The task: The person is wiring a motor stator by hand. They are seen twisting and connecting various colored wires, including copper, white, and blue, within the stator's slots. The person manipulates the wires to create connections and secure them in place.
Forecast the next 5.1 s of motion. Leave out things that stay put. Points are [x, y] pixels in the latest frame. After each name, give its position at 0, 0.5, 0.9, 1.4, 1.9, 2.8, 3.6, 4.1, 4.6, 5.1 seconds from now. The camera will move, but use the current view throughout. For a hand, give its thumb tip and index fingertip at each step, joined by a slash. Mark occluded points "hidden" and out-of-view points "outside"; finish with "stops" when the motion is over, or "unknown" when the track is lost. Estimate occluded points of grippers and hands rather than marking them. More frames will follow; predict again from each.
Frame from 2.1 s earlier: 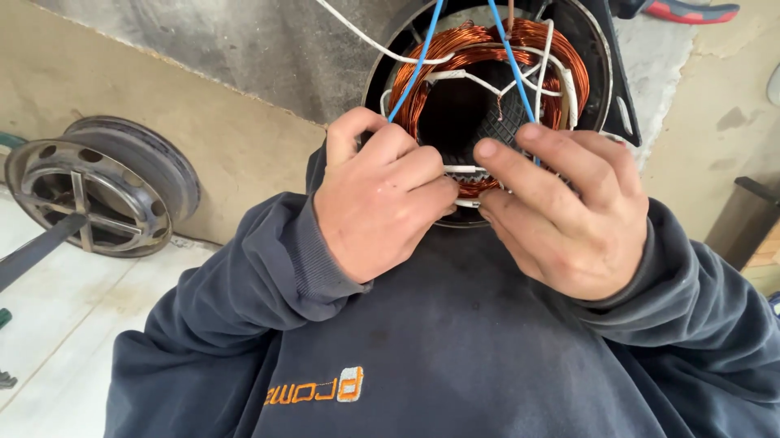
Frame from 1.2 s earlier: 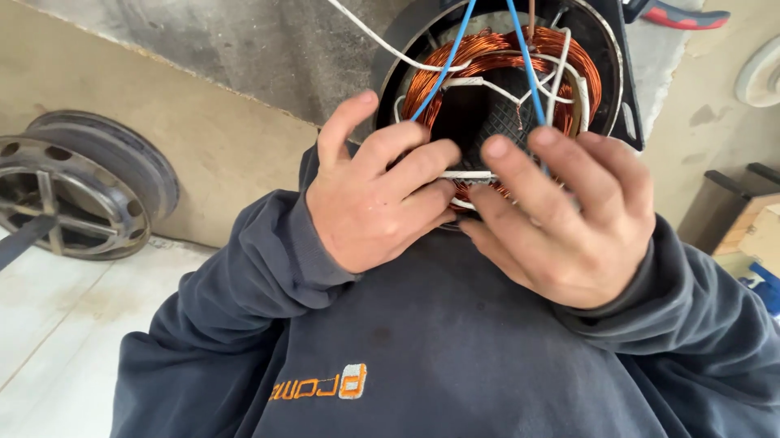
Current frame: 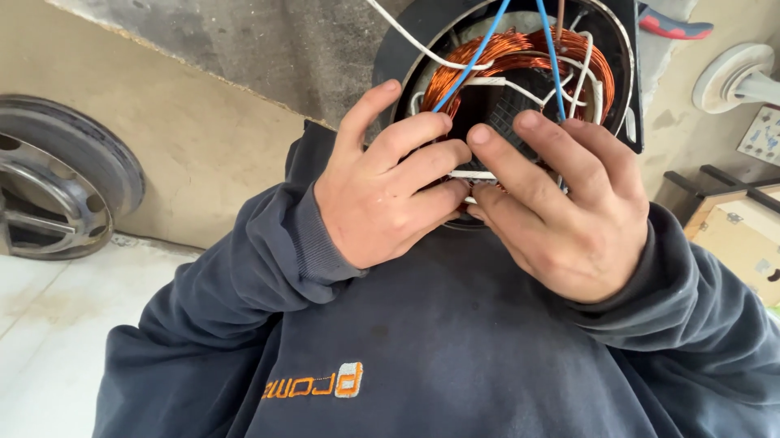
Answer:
white sleeved wire: [473, 175] [473, 175] [483, 172] [471, 178] [472, 176] [465, 174] [478, 184] [458, 202] [455, 207] [453, 211]
white sleeved wire: [470, 201] [497, 205] [473, 212] stops
left hand: [449, 199]/[447, 190] [449, 201]/[448, 192] [468, 199]/[472, 186] [483, 208]/[470, 192] [489, 210]/[475, 193] [474, 208]/[458, 188] [457, 192]/[466, 163] [435, 191]/[429, 187] [428, 202]/[430, 196] [438, 205]/[433, 198]
right hand: [479, 200]/[484, 176] [531, 218]/[531, 187] [566, 203]/[573, 184] [511, 202]/[531, 187] [518, 203]/[534, 182] [512, 198]/[528, 182] [493, 232]/[521, 200] [477, 213]/[479, 198] [493, 233]/[482, 220] [465, 224]/[476, 210]

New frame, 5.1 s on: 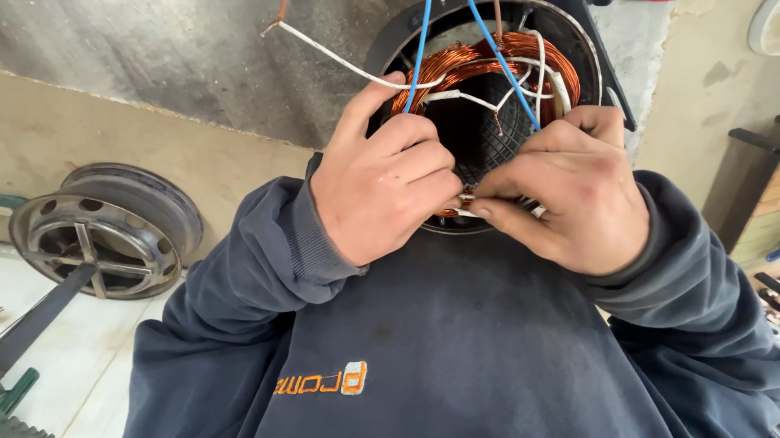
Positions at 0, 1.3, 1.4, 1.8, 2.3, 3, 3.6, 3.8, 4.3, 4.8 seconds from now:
white sleeved wire: [466, 197] [468, 192] [469, 190] [475, 183] [486, 185] [473, 188] [474, 197] [473, 196] [475, 194] [481, 194]
left hand: [446, 191]/[440, 185] [455, 196]/[454, 182] [451, 199]/[452, 181] [458, 190]/[458, 179] [463, 183]/[456, 188] [447, 190]/[457, 180] [453, 200]/[448, 199] [450, 199]/[446, 197] [448, 200]/[450, 193] [459, 201]/[451, 200]
right hand: [479, 209]/[488, 192] [484, 201]/[488, 181] [492, 196]/[491, 179] [489, 178]/[496, 169] [496, 188]/[498, 174] [494, 190]/[500, 181] [484, 196]/[491, 175] [484, 195]/[487, 179] [492, 193]/[493, 178] [488, 189]/[494, 181]

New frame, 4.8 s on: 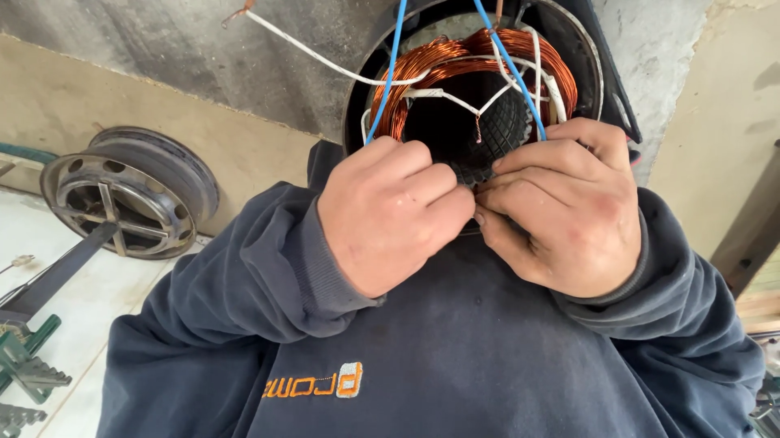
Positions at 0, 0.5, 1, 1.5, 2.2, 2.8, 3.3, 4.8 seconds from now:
white sleeved wire: [474, 211] [480, 211] [472, 212] [464, 213] [456, 220] [452, 210] [460, 208] [467, 215]
left hand: [450, 217]/[442, 215] [458, 216]/[445, 214] [469, 217]/[452, 220] [420, 214]/[446, 196] [447, 223]/[437, 217] [413, 208]/[439, 196] [413, 206]/[435, 194] [436, 209]/[448, 200]
right hand: [483, 204]/[489, 198] [493, 210]/[497, 194] [498, 209]/[498, 197] [481, 212]/[485, 198] [466, 225]/[471, 207] [475, 224]/[475, 204] [483, 224]/[491, 191] [477, 214]/[484, 203]

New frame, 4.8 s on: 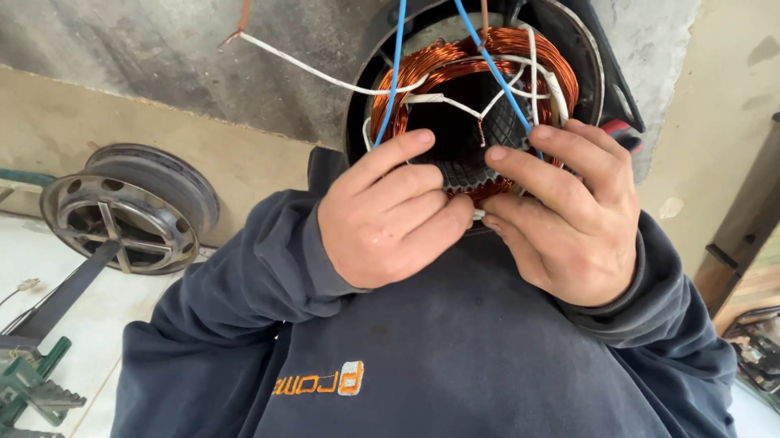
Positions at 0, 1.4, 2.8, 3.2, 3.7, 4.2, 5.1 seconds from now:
white sleeved wire: [478, 213] hidden [433, 212] [423, 227] stops
white sleeved wire: [479, 217] hidden [445, 221] [470, 228] stops
blue lead wire: [498, 75] [498, 75] [498, 75] [498, 75] [498, 75] [498, 75] [485, 169]
left hand: [446, 209]/[458, 199] [399, 211]/[427, 195] [404, 214]/[406, 214] [443, 269]/[453, 252] [492, 259]/[515, 228] [495, 248]/[504, 229] [427, 120]/[449, 107]
right hand: [487, 211]/[494, 199] [476, 216]/[458, 200] [478, 226]/[465, 217] [580, 233]/[602, 217] [559, 238]/[565, 210] [509, 259]/[513, 191] [536, 251]/[527, 231]

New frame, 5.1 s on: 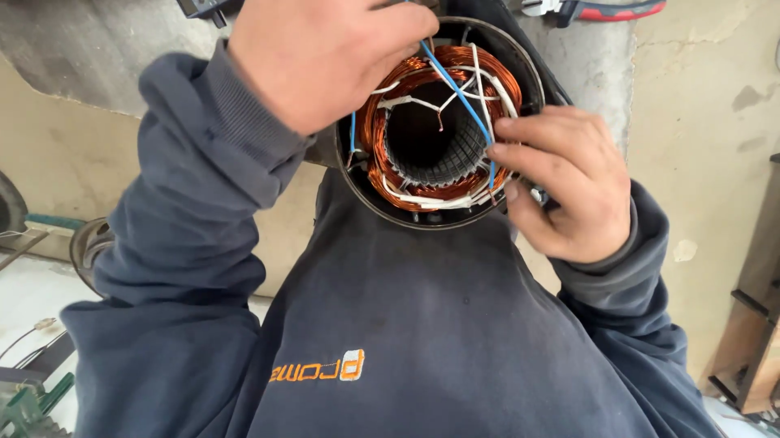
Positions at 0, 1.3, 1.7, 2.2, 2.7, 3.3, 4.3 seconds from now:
blue lead wire: [456, 89] [505, 164] [513, 164] [510, 171] [510, 174] [496, 190] hidden
left hand: [403, 40]/[418, 25] [484, 174]/[484, 153] [482, 147]/[474, 148] [488, 155]/[488, 155] [494, 154]/[494, 154] [500, 173]/[506, 170] [500, 192]/[476, 172]
right hand: [514, 178]/[499, 145] [493, 190]/[534, 144] [495, 182]/[538, 153] [506, 189]/[493, 175] [489, 210]/[492, 189] [492, 220]/[488, 205] [487, 219]/[500, 203]

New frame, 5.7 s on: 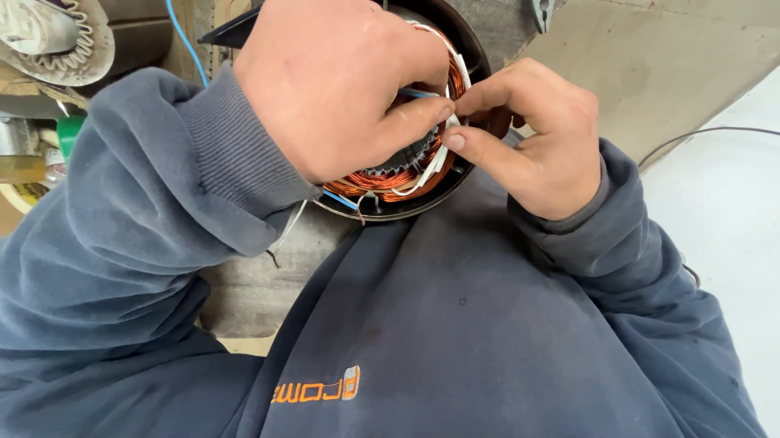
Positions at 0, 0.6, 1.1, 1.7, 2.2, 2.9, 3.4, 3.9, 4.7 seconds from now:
white sleeved wire: [451, 120] [445, 115] [446, 116] [432, 128] [438, 130] [431, 145] [428, 138] [432, 139] [429, 145]
blue lead wire: [418, 94] [418, 85] [410, 99] [400, 116] hidden hidden hidden hidden hidden
left hand: [441, 108]/[431, 91] [439, 102]/[436, 83] [433, 111]/[415, 98] [416, 136]/[382, 118] [417, 133]/[392, 120] [423, 136]/[386, 123] [414, 135]/[378, 122] [416, 139]/[371, 132] [419, 143]/[400, 123]
right hand: [451, 129]/[469, 113] [448, 119]/[462, 110] [453, 115]/[463, 108] [437, 125]/[449, 115] [430, 152]/[444, 115] [431, 139]/[439, 120] [434, 154]/[424, 119] [428, 146]/[433, 126] [424, 160]/[436, 121]

